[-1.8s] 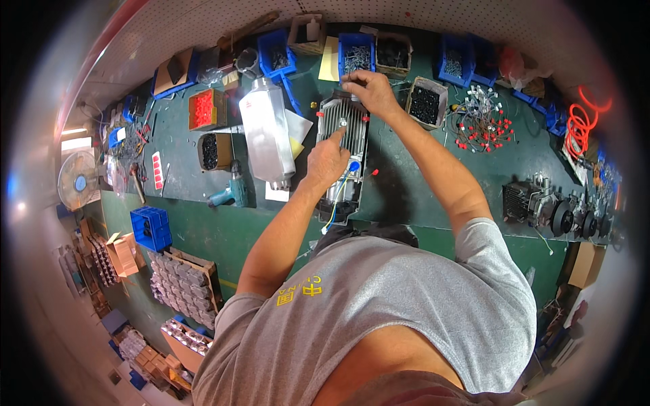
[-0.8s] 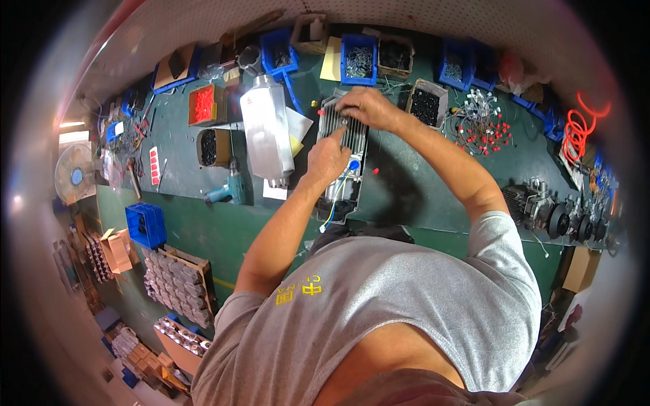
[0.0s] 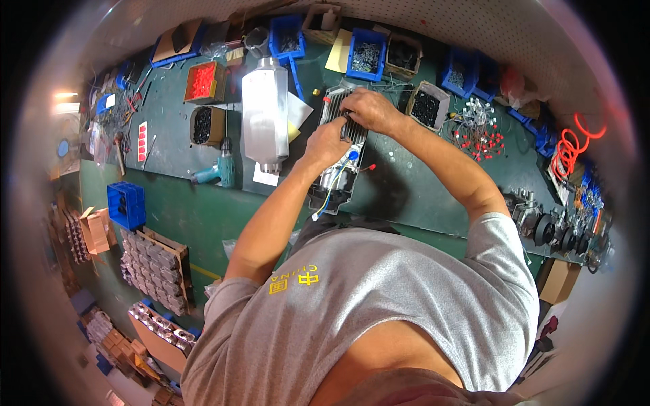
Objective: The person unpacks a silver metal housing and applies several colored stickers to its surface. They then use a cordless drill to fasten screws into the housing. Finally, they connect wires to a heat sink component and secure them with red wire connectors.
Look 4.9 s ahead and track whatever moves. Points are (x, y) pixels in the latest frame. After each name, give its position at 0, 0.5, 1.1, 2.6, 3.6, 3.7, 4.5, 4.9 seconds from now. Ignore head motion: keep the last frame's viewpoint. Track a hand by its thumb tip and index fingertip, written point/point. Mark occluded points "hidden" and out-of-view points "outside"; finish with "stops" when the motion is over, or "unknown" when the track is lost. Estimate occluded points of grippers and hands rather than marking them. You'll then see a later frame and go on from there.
left hand: (347, 140)/(345, 122) (348, 148)/(339, 142) (348, 150)/(340, 145) (347, 152)/(340, 147) (348, 149)/(340, 145) (348, 149)/(340, 146) (342, 151)/(341, 146) (327, 147)/(339, 143)
right hand: (353, 114)/(347, 109) (352, 116)/(345, 108) (356, 117)/(347, 109) (363, 128)/(364, 120) (357, 116)/(352, 110) (357, 116)/(352, 110) (361, 138)/(360, 129) (349, 152)/(350, 146)

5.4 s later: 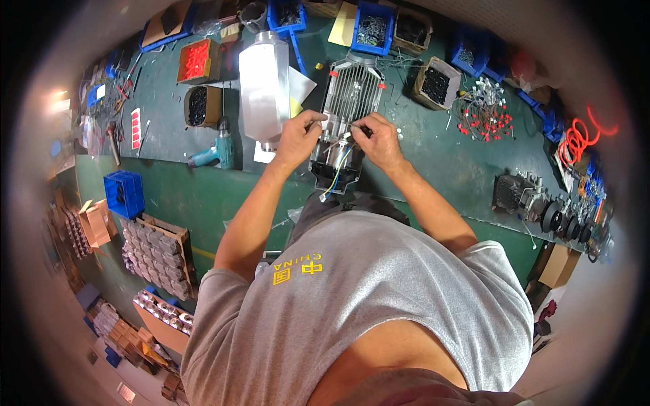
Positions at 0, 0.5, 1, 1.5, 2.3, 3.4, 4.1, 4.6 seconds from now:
thin white wire lead with connector: (337, 136) (340, 140) (337, 140) (340, 138) (344, 143) (350, 143) (338, 142) (340, 144)
left hand: (318, 126)/(324, 120) (322, 137)/(328, 130) (311, 142)/(316, 136) (323, 142)/(328, 137) (329, 147)/(334, 141) (339, 145)/(344, 140) (324, 143)/(329, 136) (324, 145)/(329, 140)
right hand: (356, 129)/(358, 126) (358, 129)/(361, 126) (361, 130)/(364, 128) (359, 130)/(361, 126) (370, 94)/(373, 92) (377, 14)/(376, 18) (400, 127)/(406, 126) (392, 107)/(396, 106)

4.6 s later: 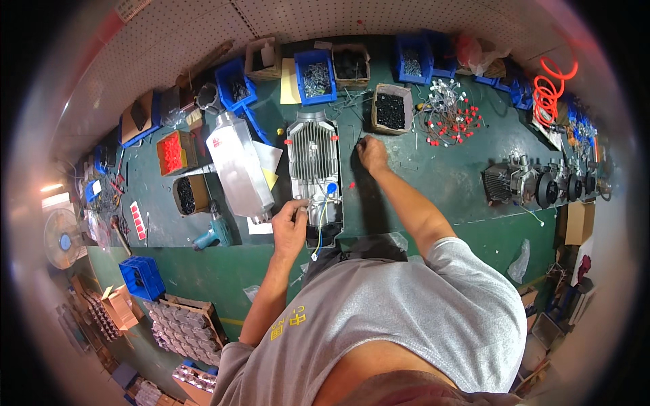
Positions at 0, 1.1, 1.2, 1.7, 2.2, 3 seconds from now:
left hand: (302, 209)/(305, 203) (302, 209)/(305, 202) (302, 209)/(306, 202) (304, 208)/(306, 202) (305, 210)/(308, 202) (320, 309)/(320, 306)
right hand: (360, 146)/(363, 143) (362, 104)/(364, 88) (364, 103)/(366, 87) (366, 103)/(368, 87) (363, 103)/(356, 96) (364, 104)/(358, 93)

